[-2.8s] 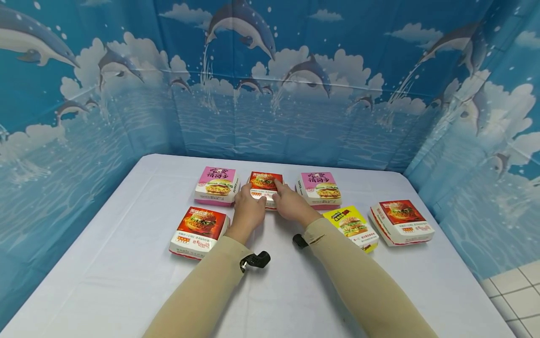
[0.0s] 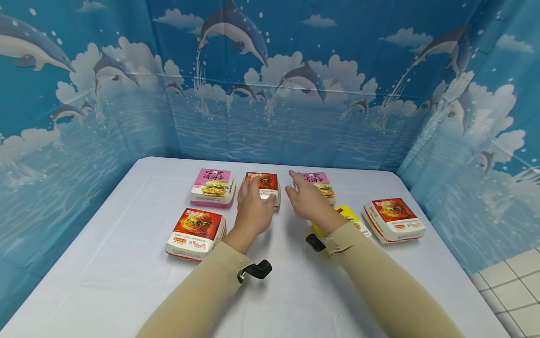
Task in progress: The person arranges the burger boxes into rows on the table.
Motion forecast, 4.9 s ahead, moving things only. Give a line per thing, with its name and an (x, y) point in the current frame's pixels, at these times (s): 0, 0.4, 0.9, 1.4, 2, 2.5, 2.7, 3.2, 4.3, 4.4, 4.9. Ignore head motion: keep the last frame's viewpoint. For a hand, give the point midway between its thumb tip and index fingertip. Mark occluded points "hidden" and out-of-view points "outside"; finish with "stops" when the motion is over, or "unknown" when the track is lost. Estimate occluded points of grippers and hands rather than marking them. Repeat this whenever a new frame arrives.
left hand: (275, 185) (289, 182) (303, 181) (316, 182) (317, 179) (315, 182) stops
right hand: (296, 178) (317, 174) (330, 174) (336, 178) (334, 181) (330, 183) stops

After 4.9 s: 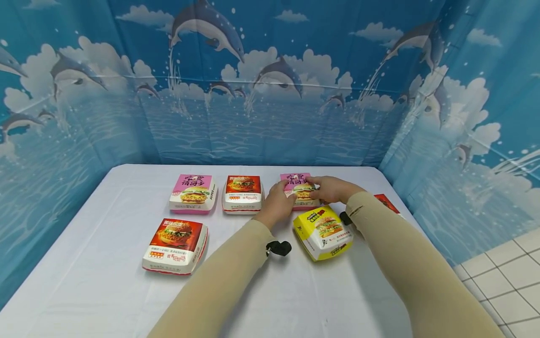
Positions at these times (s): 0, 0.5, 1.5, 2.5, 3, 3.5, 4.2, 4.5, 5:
pink burger box: (299, 191) (299, 186) (298, 176) (262, 210) (250, 231) (244, 237) (244, 240) stops
left hand: (300, 186) (300, 182) (297, 173) (262, 211) (249, 233) (244, 240) stops
right hand: (315, 187) (316, 183) (316, 174) (285, 211) (271, 231) (265, 238) (262, 239) stops

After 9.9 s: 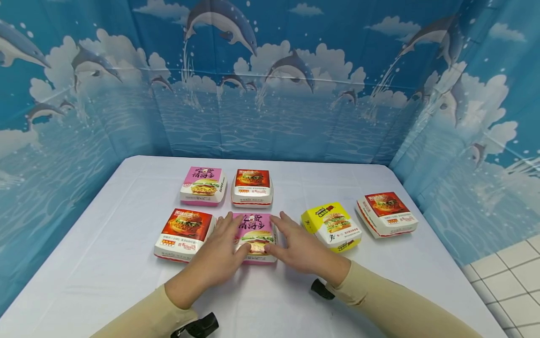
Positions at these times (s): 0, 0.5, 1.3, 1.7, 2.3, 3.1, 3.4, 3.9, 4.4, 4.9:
left hand: (255, 230) (266, 229) (321, 225) (334, 225) stops
right hand: (275, 232) (289, 226) (337, 214) unknown

